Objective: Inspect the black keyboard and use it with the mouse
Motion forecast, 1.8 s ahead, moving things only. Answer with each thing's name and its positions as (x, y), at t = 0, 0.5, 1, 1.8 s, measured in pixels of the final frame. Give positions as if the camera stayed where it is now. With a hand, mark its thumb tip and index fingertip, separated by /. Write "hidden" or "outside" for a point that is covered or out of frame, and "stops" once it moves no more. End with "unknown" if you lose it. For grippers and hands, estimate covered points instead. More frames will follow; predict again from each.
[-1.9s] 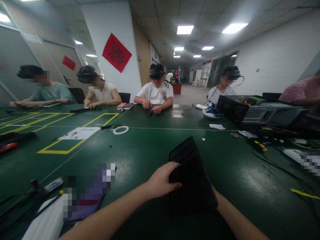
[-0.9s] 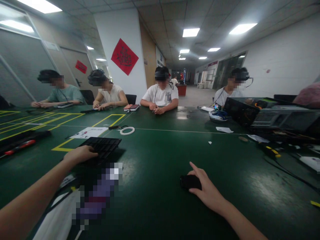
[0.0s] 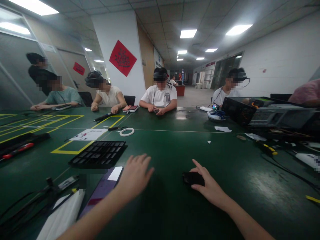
black computer mouse: (194, 179) (236, 164) stops
left hand: (151, 168)/(149, 159) (193, 228)/(188, 193) (161, 177)/(160, 160) (105, 154)/(98, 157)
right hand: (196, 183)/(194, 160) (234, 164)/(242, 155) (235, 162)/(244, 158) (233, 165)/(241, 158)

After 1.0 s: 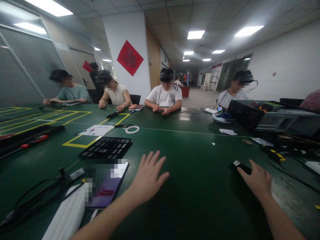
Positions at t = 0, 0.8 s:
left hand: (165, 174)/(164, 158) (112, 149)/(105, 152)

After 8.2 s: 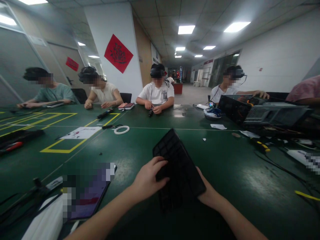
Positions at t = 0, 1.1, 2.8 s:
black keyboard: (179, 170) (95, 149) (94, 149)
black computer mouse: hidden (199, 167) (247, 169)
left hand: (165, 178)/(168, 163) (106, 145)/(97, 151) (95, 154)/(93, 155)

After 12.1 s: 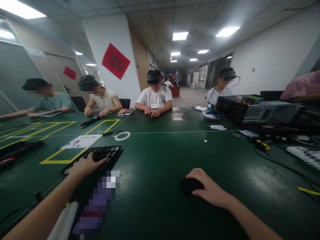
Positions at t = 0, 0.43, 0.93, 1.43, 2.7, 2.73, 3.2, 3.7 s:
black keyboard: (95, 160) (93, 160) (93, 160) (93, 160) (94, 160) (94, 160) (132, 148) (178, 182)
black computer mouse: (192, 186) (241, 157) (253, 166) (255, 166) (252, 164) stops
left hand: (108, 154)/(93, 154) (173, 211)/(174, 190) outside/(200, 217) outside/(200, 219) unknown
right hand: (196, 193)/(188, 179) (238, 160)/(241, 154) (250, 162)/(264, 160) (251, 162)/(265, 162) (250, 165)/(256, 162) stops

